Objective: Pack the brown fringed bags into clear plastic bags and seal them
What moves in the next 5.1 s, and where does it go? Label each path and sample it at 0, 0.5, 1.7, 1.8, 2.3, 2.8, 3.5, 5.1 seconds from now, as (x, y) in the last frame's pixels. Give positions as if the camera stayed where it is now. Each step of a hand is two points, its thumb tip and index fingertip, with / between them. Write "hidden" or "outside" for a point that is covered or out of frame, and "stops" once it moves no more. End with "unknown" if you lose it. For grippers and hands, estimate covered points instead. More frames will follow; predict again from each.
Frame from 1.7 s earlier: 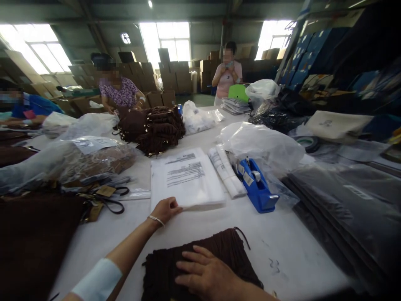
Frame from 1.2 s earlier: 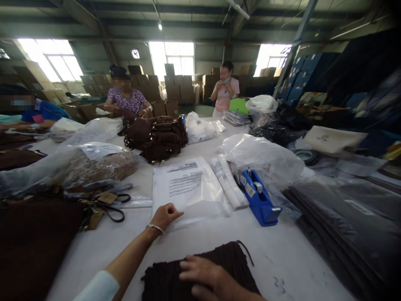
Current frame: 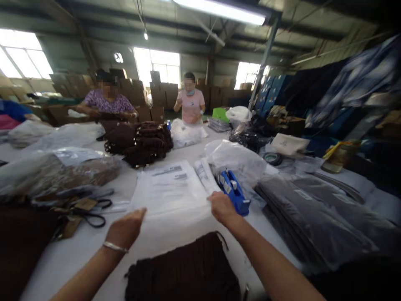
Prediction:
brown fringed bag: (182, 276) (182, 276) hidden hidden hidden (175, 291) (187, 289) (178, 283)
clear plastic bag with printed text: (172, 194) (174, 204) hidden hidden hidden (179, 288) (195, 290) (187, 287)
left hand: (139, 224)/(146, 216) (155, 230)/(159, 226) unknown
right hand: (212, 207)/(206, 206) (216, 216)/(212, 215) unknown

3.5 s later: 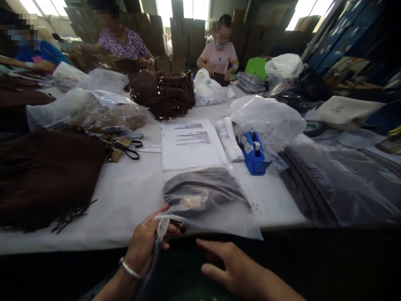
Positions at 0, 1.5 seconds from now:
brown fringed bag: (204, 199) (200, 190)
left hand: (163, 218)/(165, 208) (161, 208)/(166, 206)
right hand: (206, 270)/(198, 244) (173, 231)/(172, 234)

